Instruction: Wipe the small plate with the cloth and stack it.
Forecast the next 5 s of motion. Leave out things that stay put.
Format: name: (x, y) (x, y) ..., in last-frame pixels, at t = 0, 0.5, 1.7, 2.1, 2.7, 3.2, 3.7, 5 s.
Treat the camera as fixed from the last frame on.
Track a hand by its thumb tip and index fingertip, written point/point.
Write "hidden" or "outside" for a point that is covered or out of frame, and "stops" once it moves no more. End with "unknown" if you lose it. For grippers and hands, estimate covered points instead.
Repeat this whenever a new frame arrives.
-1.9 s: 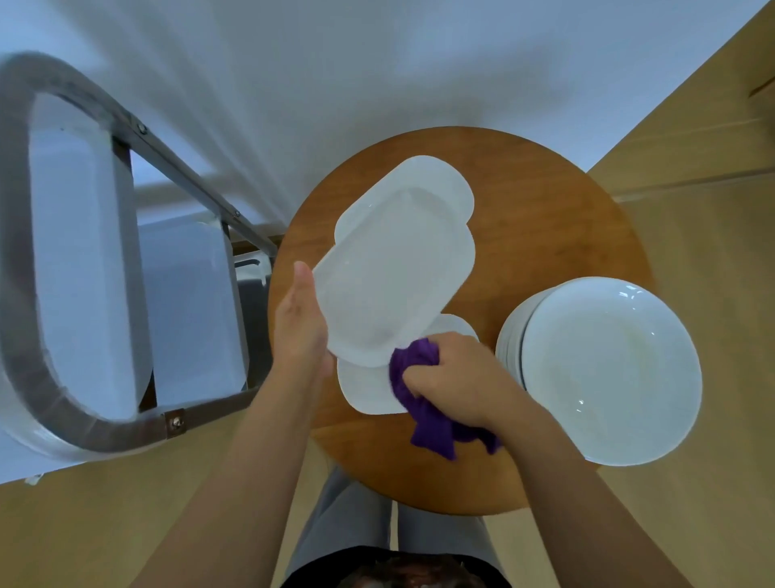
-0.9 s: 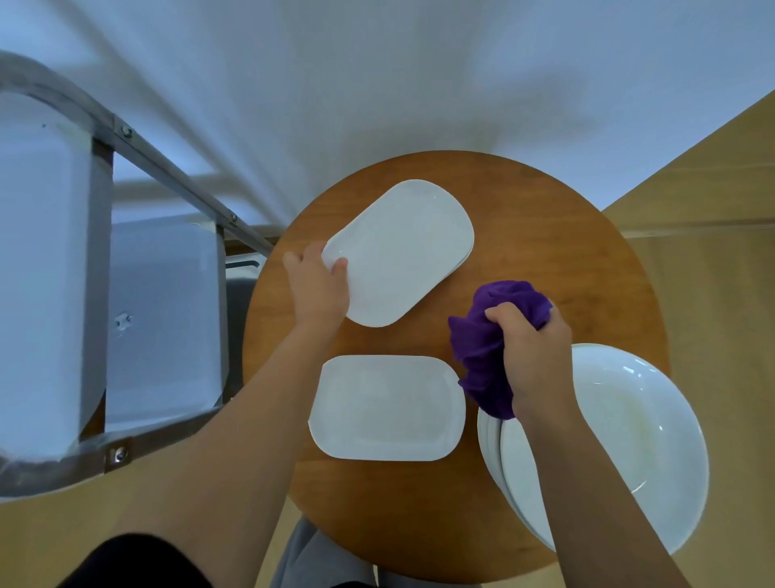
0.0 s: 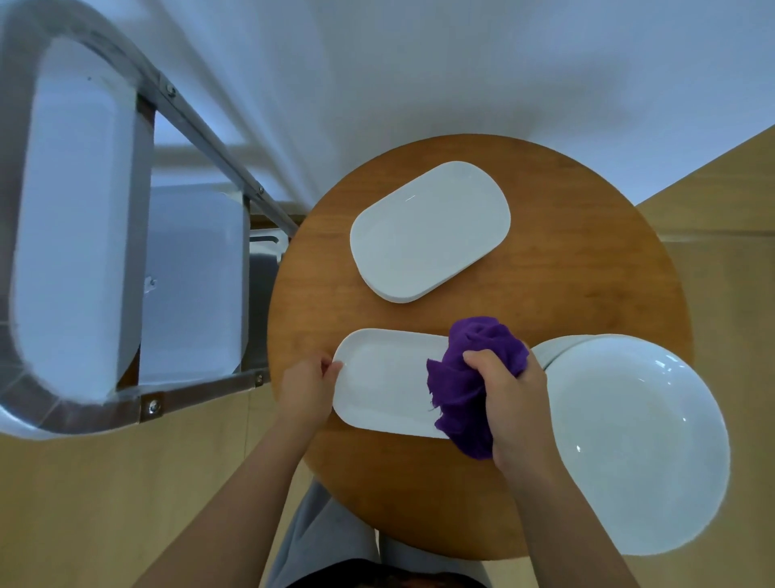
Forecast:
purple cloth: (470, 382) (451, 430) (411, 337) (372, 317) (314, 338) (303, 396) (391, 369) (473, 371)
small white oblong plate: (406, 382) (411, 386) (351, 368) (381, 355) (387, 312) (390, 326) (374, 335) (337, 359)
left hand: (336, 356)/(333, 366) (349, 340)/(356, 355) (260, 311)/(318, 326) (278, 289)/(348, 299) (262, 254)/(341, 273) (287, 278)/(345, 315) (296, 260)/(334, 280) (292, 250)/(299, 257)
right hand: (461, 347)/(479, 335) (442, 408)/(466, 384) (391, 322)/(484, 281) (345, 308)/(424, 259) (300, 346)/(283, 272) (296, 432)/(276, 374) (387, 410)/(377, 359) (459, 368)/(465, 320)

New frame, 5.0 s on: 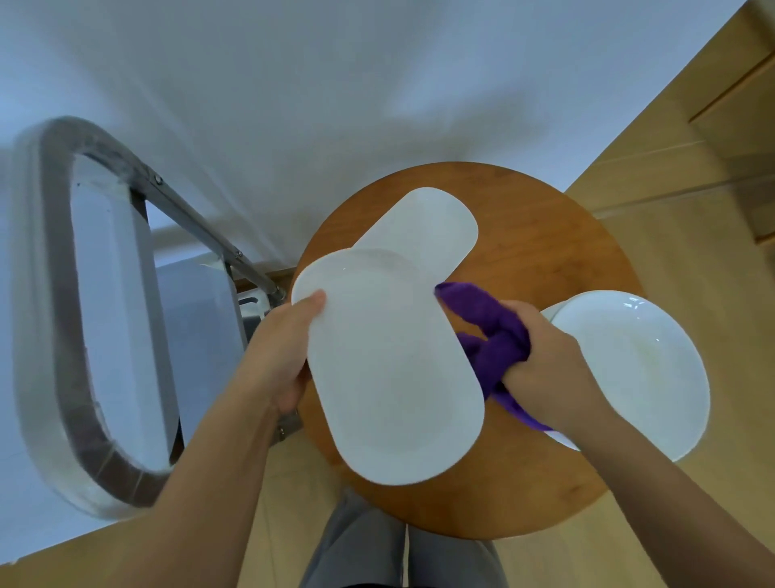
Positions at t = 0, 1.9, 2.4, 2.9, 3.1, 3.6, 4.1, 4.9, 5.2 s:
purple cloth: (496, 346) hidden (546, 298) (445, 319) (453, 279) (466, 286) (471, 379) (488, 345) (494, 313)
small white oblong plate: (387, 364) (482, 383) (425, 318) (453, 359) (465, 365) (427, 315) (445, 308) (427, 295) (412, 262)
left hand: (318, 286)/(324, 292) (428, 395)/(406, 364) (378, 296)/(410, 307) (412, 355)/(421, 340) (417, 318)/(452, 341) (377, 303)/(409, 299) (445, 345)/(451, 357) (368, 310)/(369, 306) (358, 264)/(364, 268)

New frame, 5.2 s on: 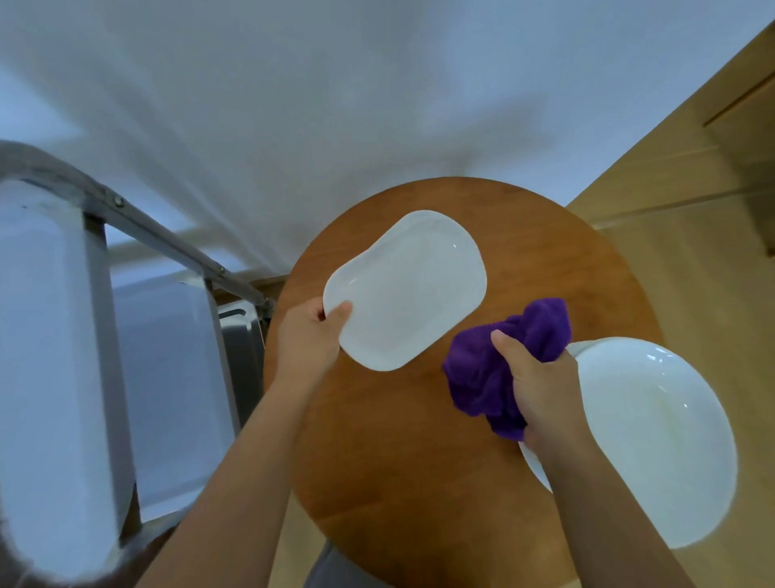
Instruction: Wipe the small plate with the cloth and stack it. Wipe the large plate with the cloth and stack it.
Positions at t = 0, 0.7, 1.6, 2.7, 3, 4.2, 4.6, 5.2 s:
purple cloth: (496, 366) (547, 382) outside (758, 430) (722, 411) (700, 464) outside outside
large white round plate: (644, 441) (644, 441) (644, 441) (630, 416) (670, 419) (717, 429) outside outside
left hand: (344, 300)/(351, 306) (401, 332)/(365, 307) (541, 433)/(544, 449) (556, 421)/(569, 396) (601, 438)/(607, 401) (632, 459)/(640, 419) (690, 479)/(690, 422) outside/(624, 465)
right hand: (495, 330)/(499, 332) (548, 346)/(551, 337) outside (768, 478)/(716, 398) (676, 421)/(723, 351) (672, 512)/(618, 438) outside outside

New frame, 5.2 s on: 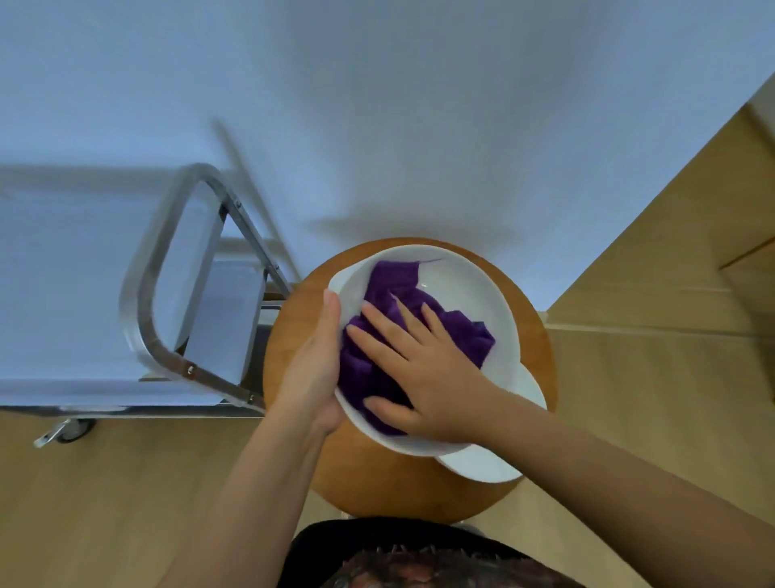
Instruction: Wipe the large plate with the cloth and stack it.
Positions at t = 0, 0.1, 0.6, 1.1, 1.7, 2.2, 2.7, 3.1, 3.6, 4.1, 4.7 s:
purple cloth: (406, 333) (402, 328) (416, 288) (379, 351) (386, 391) (386, 385) (427, 429) (458, 367) (349, 318) (374, 367) (400, 354)
large white round plate: (426, 349) (432, 360) (378, 292) (358, 271) (309, 288) (339, 306) (357, 342) (322, 333) (347, 363) (351, 395) (342, 397)
left hand: (334, 290)/(375, 303) (331, 292)/(372, 301) (270, 260)/(323, 268) (242, 250)/(291, 262) (200, 277)/(244, 273) (245, 282)/(288, 294) (292, 338)/(329, 333) (281, 342)/(302, 315) (350, 383)/(357, 342) (362, 413)/(371, 374) (306, 393)/(338, 339)
right hand: (362, 389)/(346, 322) (356, 383)/(337, 325) (348, 303)/(398, 227) (327, 386)/(329, 345) (369, 433)/(366, 376) (348, 403)/(341, 375) (404, 387)/(397, 350) (455, 315)/(450, 321) (344, 239)/(386, 189) (331, 260)/(328, 233) (352, 263)/(359, 223)

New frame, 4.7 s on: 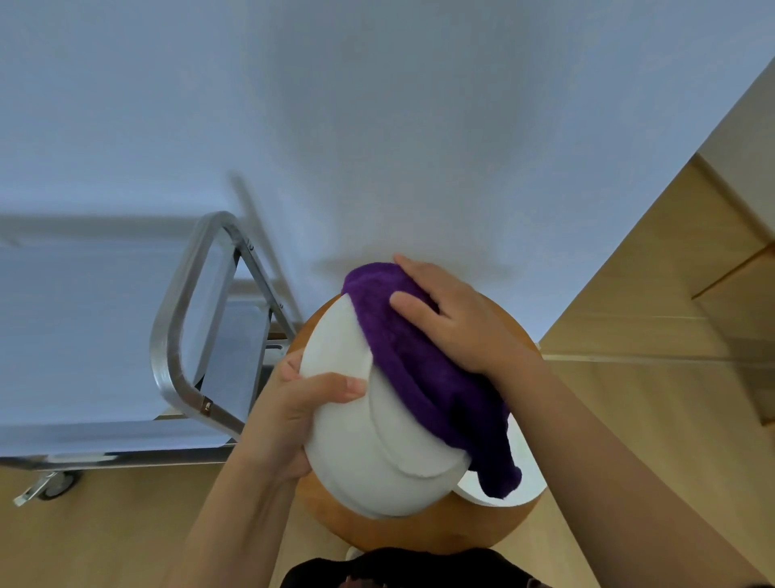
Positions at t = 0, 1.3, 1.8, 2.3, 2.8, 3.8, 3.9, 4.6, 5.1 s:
purple cloth: (430, 370) (468, 366) (416, 386) (430, 370) (418, 394) (364, 339) (363, 354) (358, 479) (386, 497)
large white round plate: (387, 406) (384, 353) (368, 313) (354, 331) (369, 324) (349, 400) (354, 401) (338, 404) (341, 431)
left hand: (365, 398)/(385, 354) (313, 315)/(351, 308) (380, 334)/(397, 324) (349, 332)/(359, 329) (410, 381)/(402, 340) (283, 352)/(308, 360) (288, 351)/(313, 362) (264, 380)/(291, 390) (285, 414)/(309, 418)
right hand: (390, 291)/(388, 260) (444, 289)/(442, 270) (429, 326)/(450, 312) (466, 297)/(453, 298) (384, 318)/(391, 315) (365, 366)/(353, 337) (367, 387)/(342, 357) (352, 456)/(356, 479) (374, 469)/(383, 476)

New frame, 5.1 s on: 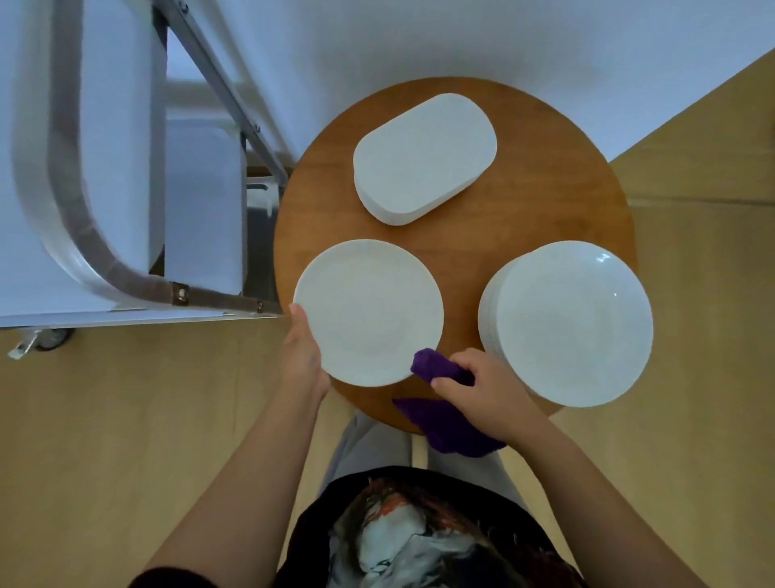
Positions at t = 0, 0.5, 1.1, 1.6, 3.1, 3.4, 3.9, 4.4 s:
purple cloth: (446, 410) (463, 371) (554, 387) (668, 368) (508, 316) (502, 261) (519, 278) (521, 305)
large white round plate: (574, 323) (574, 323) (574, 323) (574, 323) (552, 331) (545, 322) (464, 292) (460, 279)
left hand: (294, 298)/(325, 297) (311, 311)/(309, 309) (517, 314)/(503, 333) (494, 307)/(486, 308) (446, 270)/(493, 287) (438, 294)/(484, 294) (375, 286)/(393, 266) (361, 242)/(399, 248)
right hand: (428, 376)/(438, 383) (446, 335)/(453, 341) (539, 345)/(544, 335) (675, 317)/(657, 316) (497, 376)/(474, 313) (462, 277)/(482, 213) (509, 253)/(552, 201) (475, 322)/(520, 214)

